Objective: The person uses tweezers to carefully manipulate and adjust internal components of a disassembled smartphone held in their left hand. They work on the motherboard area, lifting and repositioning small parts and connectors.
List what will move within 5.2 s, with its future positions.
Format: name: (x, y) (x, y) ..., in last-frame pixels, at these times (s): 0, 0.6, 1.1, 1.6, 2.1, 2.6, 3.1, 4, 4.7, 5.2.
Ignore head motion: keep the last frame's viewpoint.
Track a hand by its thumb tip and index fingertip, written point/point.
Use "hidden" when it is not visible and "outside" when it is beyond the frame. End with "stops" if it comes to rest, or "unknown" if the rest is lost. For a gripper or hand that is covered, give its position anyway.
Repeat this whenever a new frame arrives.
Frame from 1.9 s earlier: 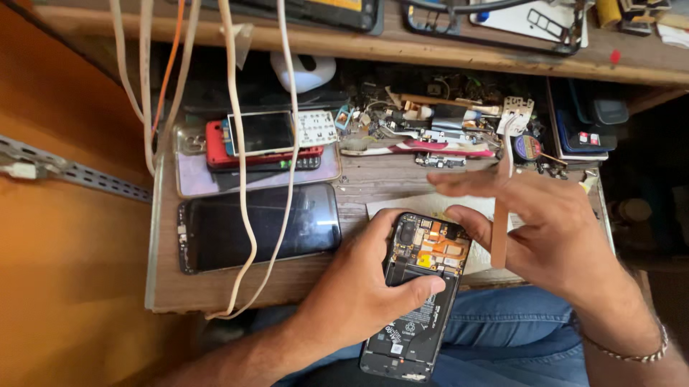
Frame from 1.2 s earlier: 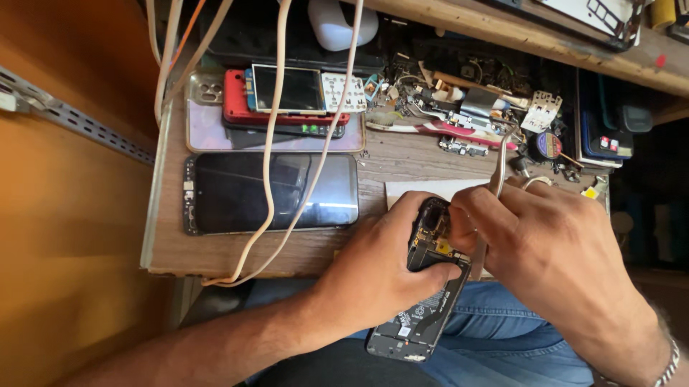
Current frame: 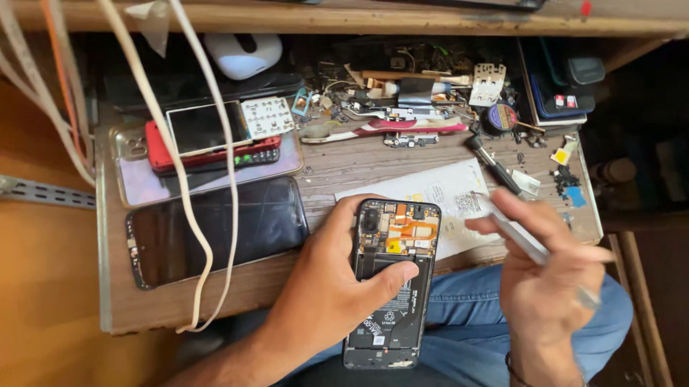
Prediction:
opened black smartphone with exposed circuit board: (391, 284) (391, 283) (387, 283) (389, 288) (388, 290) (387, 287) (387, 287) (385, 293) (385, 298) (386, 299)
curved metal tweezers: (535, 250) (506, 271) (495, 283) (521, 254) (525, 247) (523, 246) (522, 241) (537, 226) (525, 195) (509, 188)
left hand: (409, 270)/(384, 204) (410, 271)/(384, 205) (406, 272)/(381, 207) (410, 277)/(387, 214) (409, 279)/(388, 218) (407, 275)/(385, 210) (408, 278)/(387, 212) (407, 282)/(390, 217) (410, 290)/(393, 225) (410, 293)/(396, 224)
right hand: (576, 257)/(510, 209) (464, 237)/(475, 217) (447, 244)/(466, 222) (481, 228)/(476, 219) (486, 223)/(475, 219) (480, 220)/(472, 217) (486, 217)/(475, 225) (485, 227)/(488, 217) (484, 226)/(486, 221) (479, 224)/(480, 221)

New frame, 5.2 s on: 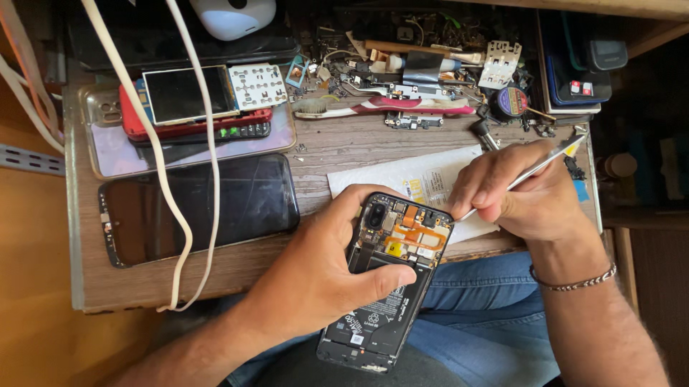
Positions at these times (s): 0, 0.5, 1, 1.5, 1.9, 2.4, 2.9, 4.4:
opened black smartphone with exposed circuit board: (385, 282) (383, 288) (402, 295) outside outside outside stops
curved metal tweezers: (522, 177) (527, 181) (566, 232) (582, 362) outside outside outside outside
left hand: (411, 277)/(401, 207) (407, 281)/(402, 211) (414, 302)/(400, 215) outside/(425, 316) outside outside outside outside
right hand: (487, 213)/(488, 210) (492, 213)/(490, 206) (511, 251)/(514, 239) (534, 360)/(538, 350) outside outside outside outside

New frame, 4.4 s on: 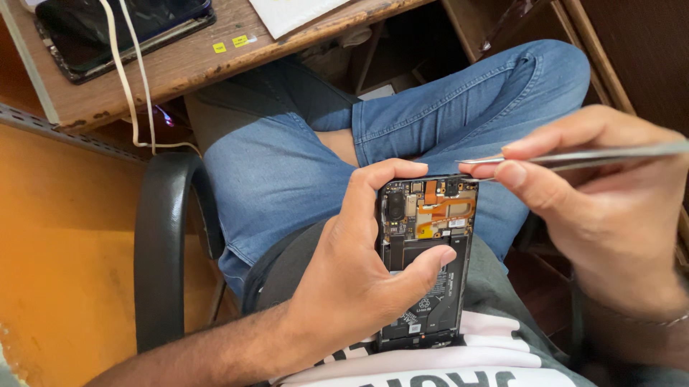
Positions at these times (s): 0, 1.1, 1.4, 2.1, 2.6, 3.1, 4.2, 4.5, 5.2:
opened black smartphone with exposed circuit board: (426, 262) (430, 264) (431, 265) (433, 267) (432, 266) (435, 265) (432, 257) (435, 260) (443, 259)
curved metal tweezers: (581, 157) (589, 122) (583, 138) (598, 124) (599, 133) (622, 197) (545, 272) (524, 277) (505, 290)
left hand: (447, 256)/(414, 170) (452, 259)/(420, 173) (452, 261)/(422, 173) (454, 263)/(424, 175) (452, 261)/(420, 175) (455, 259)/(423, 171) (399, 269)/(426, 158) (392, 275)/(425, 163) (410, 272)/(440, 159)
right hand: (506, 159)/(517, 155) (506, 157)/(516, 151) (508, 164)/(517, 155) (509, 150)/(516, 145) (508, 157)/(519, 150) (600, 205)/(593, 186) (529, 292)/(481, 252) (520, 286)/(463, 252) (493, 327)/(482, 322)

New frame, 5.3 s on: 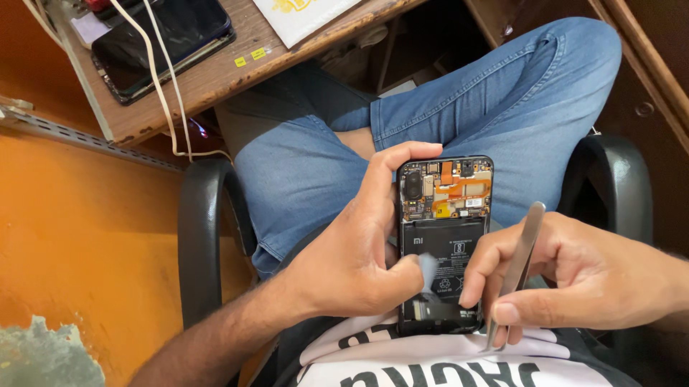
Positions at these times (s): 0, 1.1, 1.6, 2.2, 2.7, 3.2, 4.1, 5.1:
curved metal tweezers: (516, 274) (571, 218) (565, 252) (613, 281) (551, 215) (585, 313) (566, 224) (555, 230)
left hand: (417, 263)/(435, 149) (464, 311)/(428, 154) (454, 277)/(429, 150) (479, 308)/(422, 156) (477, 293)/(424, 154) (480, 283)/(425, 157) (488, 316)/(425, 159) (488, 314)/(421, 164)
right hand: (507, 310)/(483, 306) (557, 224)/(533, 220) (552, 270)/(530, 256) (580, 301)/(584, 261) (552, 220)/(520, 215) (557, 345)/(534, 297) (543, 237)/(535, 222) (524, 247)/(524, 230)

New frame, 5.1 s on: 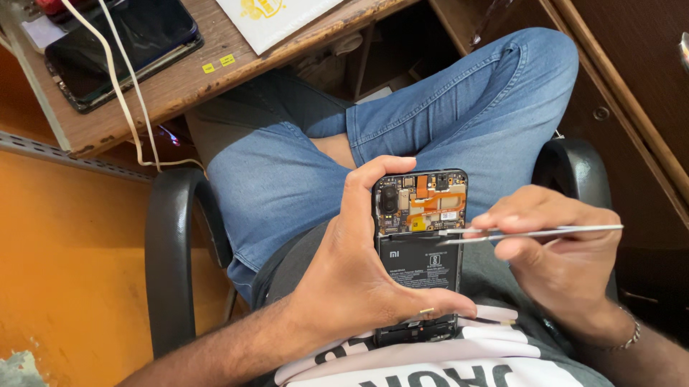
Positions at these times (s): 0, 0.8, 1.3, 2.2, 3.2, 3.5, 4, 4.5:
curved metal tweezers: (533, 233) (543, 250) (529, 254) (505, 275) (481, 278) (461, 291) (457, 299) (451, 301)
left hand: (469, 319)/(402, 168) (464, 309)/(400, 163) (464, 303)/(396, 159) (462, 300)/(398, 160) (453, 307)/(400, 170) (452, 313)/(400, 172) (445, 297)/(396, 168) (446, 298)/(393, 168)
right hand: (504, 250)/(504, 233) (503, 257)/(521, 237) (489, 255)/(506, 243) (480, 292)/(487, 284) (449, 286)/(451, 258) (416, 291)/(417, 259) (426, 303)/(430, 284) (424, 303)/(409, 282)

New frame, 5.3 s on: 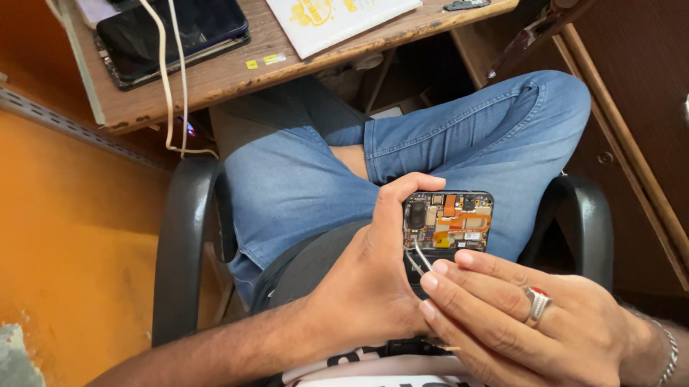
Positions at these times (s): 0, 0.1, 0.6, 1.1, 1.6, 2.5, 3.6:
curved metal tweezers: (476, 317) (475, 318) (477, 316) (476, 316) (474, 319) (493, 315) (603, 104)
left hand: (465, 310)/(427, 188) (466, 312)/(428, 189) (468, 310)/(429, 188) (468, 311)/(427, 187) (470, 314)/(427, 187) (468, 321)/(430, 187) (484, 340)/(429, 187)
right hand: (458, 319)/(436, 298) (456, 318)/(435, 298) (454, 312)/(433, 299) (456, 321)/(436, 298) (457, 325)/(437, 298) (497, 334)/(466, 299) (531, 101)/(549, 92)

